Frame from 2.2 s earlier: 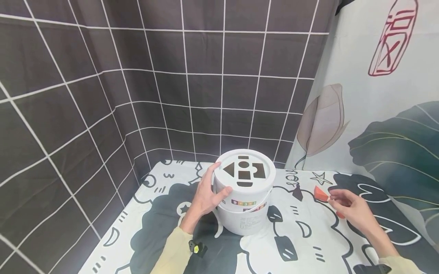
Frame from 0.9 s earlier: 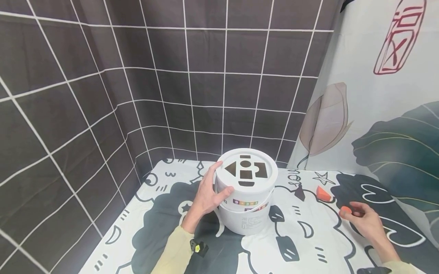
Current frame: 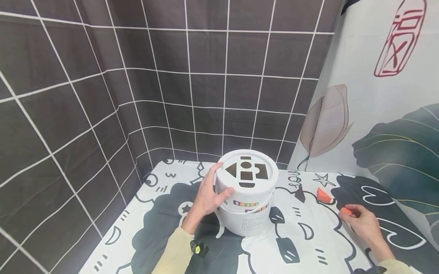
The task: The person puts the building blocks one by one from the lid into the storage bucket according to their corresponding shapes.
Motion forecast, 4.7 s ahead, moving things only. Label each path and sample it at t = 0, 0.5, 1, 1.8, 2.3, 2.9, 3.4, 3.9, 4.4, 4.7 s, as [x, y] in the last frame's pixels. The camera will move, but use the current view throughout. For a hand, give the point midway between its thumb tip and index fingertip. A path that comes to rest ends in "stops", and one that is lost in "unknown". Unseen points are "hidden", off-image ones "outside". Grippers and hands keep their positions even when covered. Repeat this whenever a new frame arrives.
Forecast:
orange cylinder block: [346, 212] [340, 204] [332, 197] [305, 176] [282, 162] [256, 158] [248, 160] hidden hidden hidden
right hand: [351, 211] [345, 203] [337, 196] [310, 175] [285, 162] [258, 158] [250, 160] [248, 161] [280, 154] [299, 163]

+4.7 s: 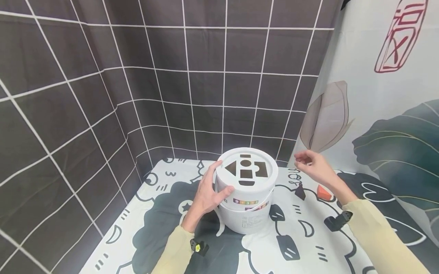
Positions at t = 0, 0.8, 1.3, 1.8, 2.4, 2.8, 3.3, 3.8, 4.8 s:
dark purple triangular block: [300, 192] [300, 192] [300, 192] [300, 191] [299, 192] [300, 192] [300, 186] [295, 177] [268, 157]
right hand: [299, 161] [309, 183] [308, 188] [305, 190] [306, 191] [307, 191] [307, 187] [302, 178] [276, 158]

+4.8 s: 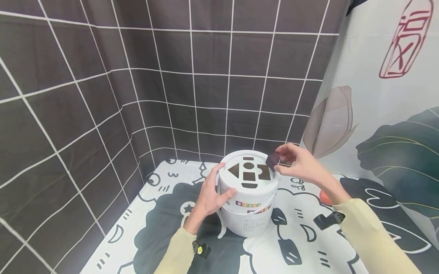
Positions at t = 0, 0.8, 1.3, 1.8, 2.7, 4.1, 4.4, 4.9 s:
dark purple triangular block: [272, 160] [242, 165] [234, 166] hidden hidden hidden hidden hidden
right hand: [280, 161] [248, 165] [241, 166] [244, 167] [343, 195] [333, 193] [331, 195] [330, 197]

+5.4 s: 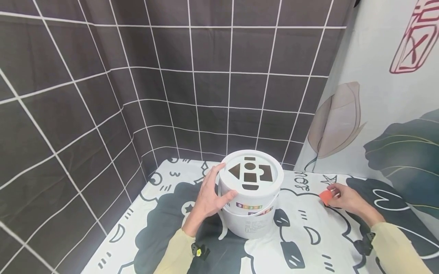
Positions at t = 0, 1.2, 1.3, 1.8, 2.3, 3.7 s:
orange triangular block: [327, 196] [297, 164] [294, 163] [265, 161] [242, 165] hidden
right hand: [335, 196] [306, 164] [301, 163] [273, 160] [252, 164] [241, 165]

